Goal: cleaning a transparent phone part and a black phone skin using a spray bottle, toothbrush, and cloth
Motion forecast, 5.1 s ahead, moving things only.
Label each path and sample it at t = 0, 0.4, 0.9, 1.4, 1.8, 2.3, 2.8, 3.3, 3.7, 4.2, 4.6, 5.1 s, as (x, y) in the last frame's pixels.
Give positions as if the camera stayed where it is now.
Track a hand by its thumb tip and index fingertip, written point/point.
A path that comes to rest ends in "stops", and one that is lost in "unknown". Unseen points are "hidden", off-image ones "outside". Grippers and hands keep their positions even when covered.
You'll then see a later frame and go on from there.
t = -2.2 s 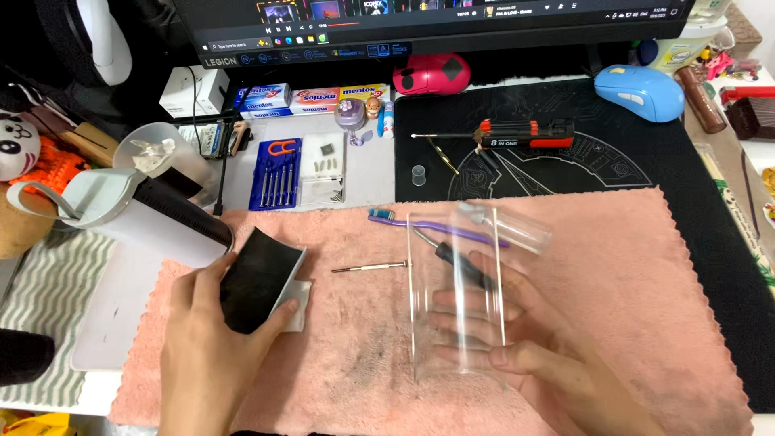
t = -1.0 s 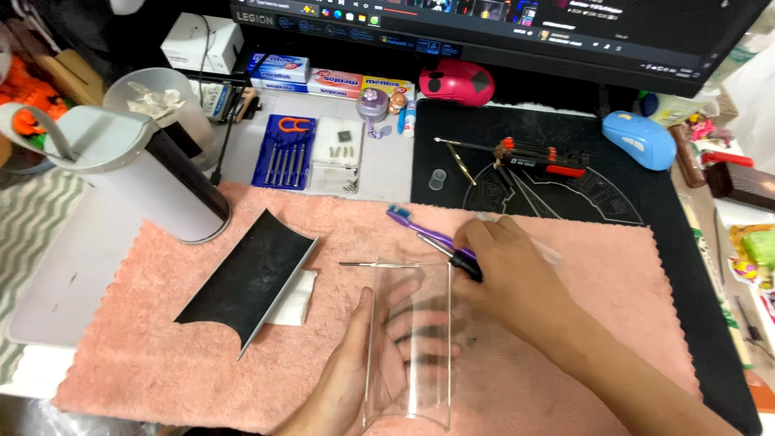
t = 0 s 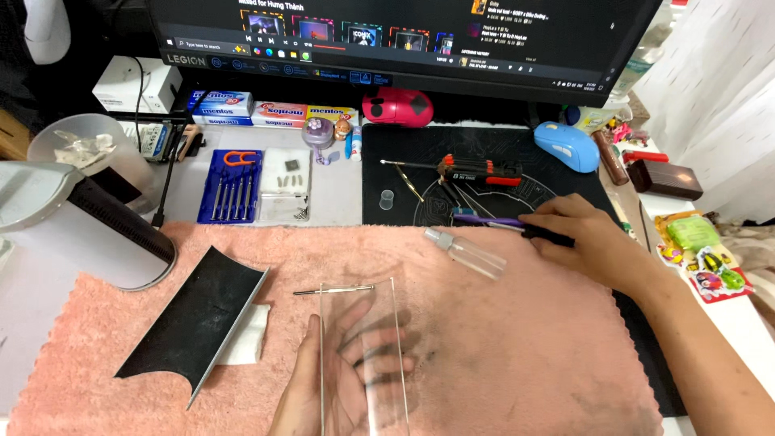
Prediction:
transparent curved plastic cover: (362, 361) (363, 363) (387, 357) (417, 347) (412, 336) (400, 316) (395, 331) (395, 353) (382, 382) (331, 378) (341, 367) (355, 347)
purple toothbrush: (509, 223) (511, 223) (511, 223) (511, 223) (511, 223) (511, 223) (511, 223) (511, 223) (511, 223) (511, 223) (506, 223) (518, 208)
small clear spray bottle: (467, 253) (453, 252) (468, 334) (479, 335) (478, 359) (484, 387) (541, 324) (520, 312) (510, 306) (496, 297) stops
left hand: (313, 320)/(372, 300) (313, 322)/(385, 305) (346, 307)/(406, 298) (378, 299)/(436, 294) (357, 288)/(425, 286) (341, 276)/(404, 263) (345, 281)/(418, 278) (351, 298)/(425, 293) (333, 323)/(410, 328) (285, 320)/(358, 317) (309, 313)/(368, 300) (315, 293)/(387, 292)
right hand: (537, 244)/(519, 220) (444, 278)/(433, 229) (450, 349)/(436, 279) (459, 353)/(447, 279) (463, 373)/(443, 305) (472, 398)/(453, 345) (515, 338)/(518, 272) (500, 322)/(500, 265) (442, 293)/(437, 254) (496, 228)/(488, 219) (534, 223)/(525, 219) (536, 216)/(529, 206)

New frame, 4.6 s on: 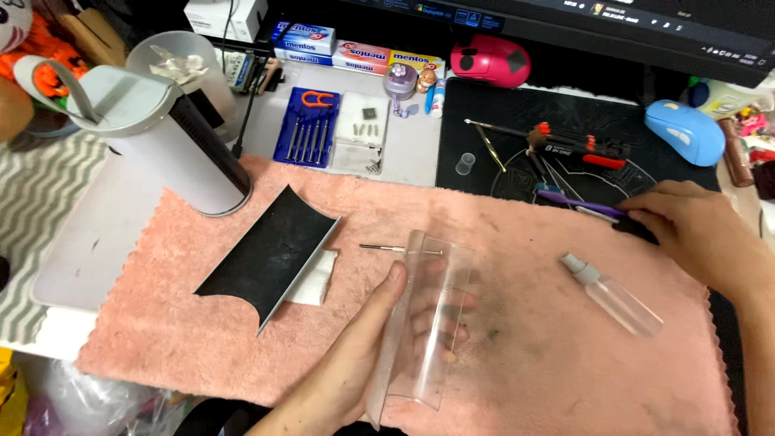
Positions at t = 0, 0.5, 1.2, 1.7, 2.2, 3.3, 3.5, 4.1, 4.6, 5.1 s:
transparent curved plastic cover: (420, 327) (436, 310) (434, 305) (431, 303) (414, 280) (398, 262) (396, 265) (395, 291) (383, 284) (385, 273)
purple toothbrush: (599, 208) (618, 194) (509, 286) (503, 312) (480, 336) (500, 273) (503, 302) (508, 321) (499, 320) (501, 291)
left hand: (397, 267)/(452, 265) (405, 248)/(473, 261) (413, 254)/(457, 249) (419, 266)/(451, 256) (393, 241)/(440, 232) (321, 255)/(414, 206) (375, 325)/(398, 208) (392, 383)/(388, 234) (391, 360)/(384, 224) (430, 356)/(405, 224)
right hand: (637, 213)/(624, 207) (640, 206)/(634, 193) (534, 304)/(527, 291) (528, 321)/(515, 315) (527, 363)/(496, 340) (544, 289)/(520, 273) (541, 314)/(532, 312) (537, 332)/(533, 330) (522, 331)/(518, 322) (524, 300)/(525, 302)

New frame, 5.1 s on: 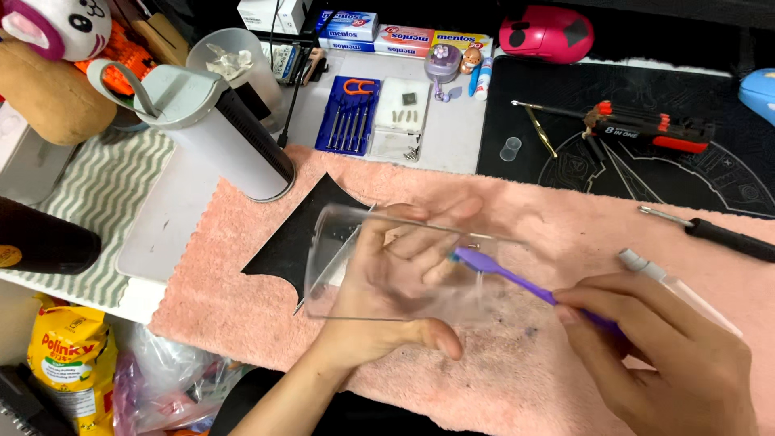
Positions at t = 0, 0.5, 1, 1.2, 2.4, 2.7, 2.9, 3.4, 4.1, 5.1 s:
transparent curved plastic cover: (406, 266) (420, 298) (421, 278) (420, 280) (416, 295) (394, 294) (393, 300) (396, 324) (404, 322) (403, 326)
purple toothbrush: (539, 291) (534, 280) (492, 355) (526, 286) (480, 311) (531, 280) (547, 254) (547, 325) (518, 283) (470, 325)
left hand: (449, 355)/(428, 217) (234, 305)/(414, 221) (375, 370)/(425, 197) (372, 370)/(427, 201) (320, 271)/(453, 197) (290, 220)/(445, 221) (285, 225)/(453, 238) (299, 245)/(462, 263) (306, 239)/(466, 259) (323, 260)/(462, 258)
right hand: (563, 302)/(564, 304) (567, 292)/(563, 293) (540, 355)/(518, 344) (567, 311)/(563, 308) (540, 325)/(510, 314) (569, 293)/(557, 284) (585, 260)/(577, 247) (567, 326)/(550, 322) (537, 293)/(532, 279) (487, 322)/(479, 320)

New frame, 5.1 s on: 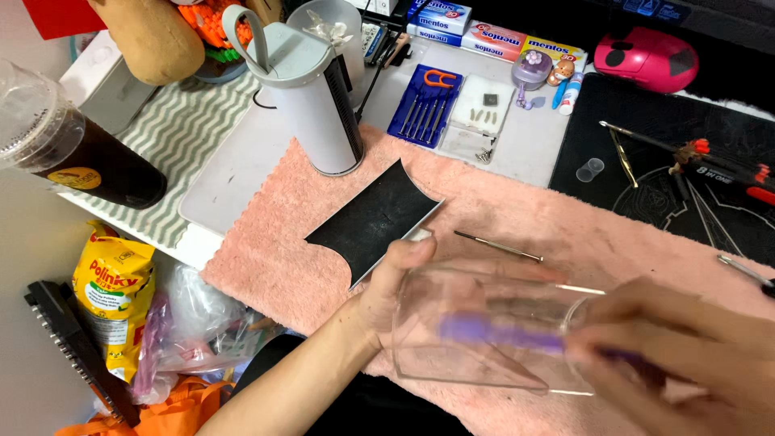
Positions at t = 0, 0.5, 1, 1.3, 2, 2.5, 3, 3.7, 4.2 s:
transparent curved plastic cover: (490, 329) (466, 376) (445, 375) (434, 375) (497, 355) (559, 353) (556, 342) (539, 289) (527, 289)
purple toothbrush: (545, 343) (643, 244) (610, 275) stops
small white cloth: (419, 236) (419, 236) (419, 236) (407, 261) (613, 276) (586, 272) (551, 330) (512, 395) (592, 344)
left hand: (431, 248)/(551, 273) (395, 375)/(509, 304) unknown
right hand: (574, 344)/(565, 340) (661, 264)/(654, 241) (404, 296)/(407, 269) (417, 266)/(414, 260) (627, 331)/(618, 341) (564, 340)/(554, 318) (563, 384)/(535, 356) (542, 404)/(523, 404) (612, 363)/(627, 356)

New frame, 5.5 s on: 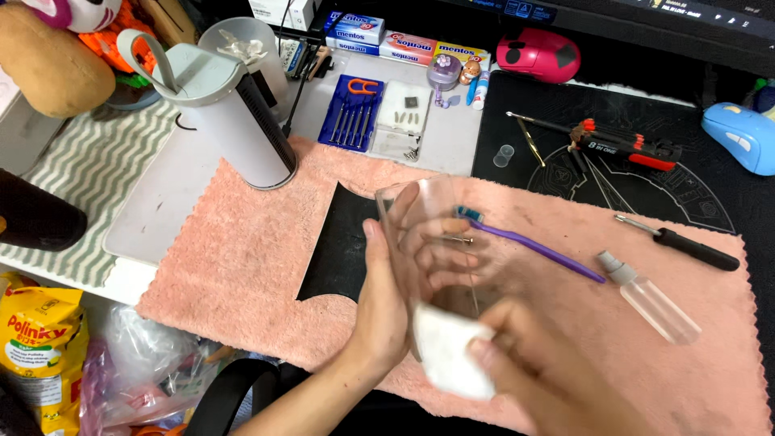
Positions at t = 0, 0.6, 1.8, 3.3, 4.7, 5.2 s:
transparent curved plastic cover: (430, 260) (438, 266) (499, 231) (465, 318) (443, 301) (446, 305)
small clear spray bottle: (650, 299) (650, 299) (650, 299) (573, 358) (587, 413) (636, 390)
small white cloth: (453, 351) (466, 325) (573, 283) stops
left hand: (368, 223)/(418, 186) (420, 260)/(422, 196) (431, 239)/(448, 232) (412, 260)/(477, 232) (398, 210)/(499, 242) (406, 207)/(500, 247)
right hand: (477, 348)/(476, 351) (476, 337)/(469, 332) (591, 342)/(661, 341) (532, 380)/(585, 303) (556, 424)/(552, 375) (599, 394)/(587, 349)

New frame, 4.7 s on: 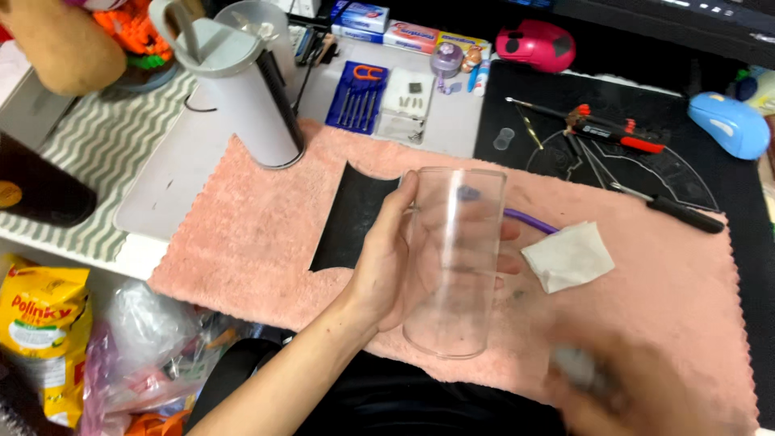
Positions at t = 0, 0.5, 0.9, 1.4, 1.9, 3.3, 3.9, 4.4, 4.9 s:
transparent curved plastic cover: (454, 260) (456, 265) (465, 270) (471, 278) (467, 286) (457, 270) (456, 277) stops
purple toothbrush: (518, 216) (518, 216) (518, 216) (518, 216) (515, 217) (485, 329) (498, 334) (551, 240) (513, 329)
small clear spray bottle: (584, 373) (629, 351) (645, 330) (666, 303) (687, 277) stops
small white cloth: (568, 257) (568, 257) (568, 257) (611, 259) (589, 238) stops
left hand: (413, 175)/(505, 207) (420, 172)/(505, 213) (436, 189)/(510, 219) (444, 191)/(523, 228) (464, 211)/(510, 220) (454, 209)/(478, 204) (440, 199)/(491, 208) (426, 188)/(525, 212) (421, 187)/(515, 221)
right hand: (555, 385)/(551, 340) (595, 357)/(583, 317) (647, 273)/(637, 235) (604, 266)/(608, 226) (518, 233)/(521, 223) (542, 328)/(521, 325) (537, 338)/(526, 318) (584, 248)/(579, 238) (564, 327)/(549, 314)

